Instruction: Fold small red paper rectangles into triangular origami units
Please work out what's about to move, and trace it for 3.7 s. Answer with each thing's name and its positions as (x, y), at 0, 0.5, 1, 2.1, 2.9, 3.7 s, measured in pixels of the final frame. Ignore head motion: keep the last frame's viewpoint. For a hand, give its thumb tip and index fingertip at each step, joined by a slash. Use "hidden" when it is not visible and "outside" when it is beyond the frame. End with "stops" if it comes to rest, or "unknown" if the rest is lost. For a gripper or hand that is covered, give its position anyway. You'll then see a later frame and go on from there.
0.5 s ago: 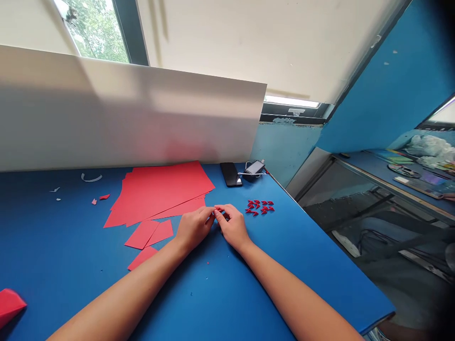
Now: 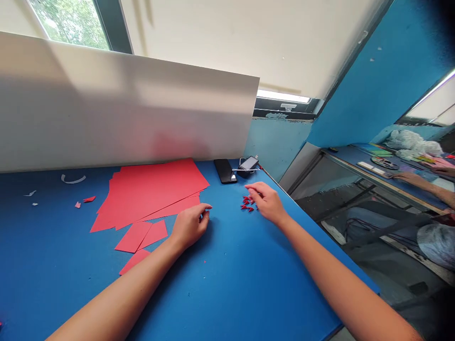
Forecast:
small folded red origami unit: (247, 189) (266, 204) (266, 207) stops
left hand: (207, 213)/(212, 209) (209, 214)/(214, 211) (210, 216)/(214, 211) (213, 221)/(218, 220) (140, 253)/(121, 237) (130, 250)/(136, 241)
right hand: (250, 190)/(244, 189) (272, 209)/(263, 198) (270, 208)/(267, 210) (273, 209)/(269, 205) (277, 207)/(274, 205) (277, 206)/(273, 205)

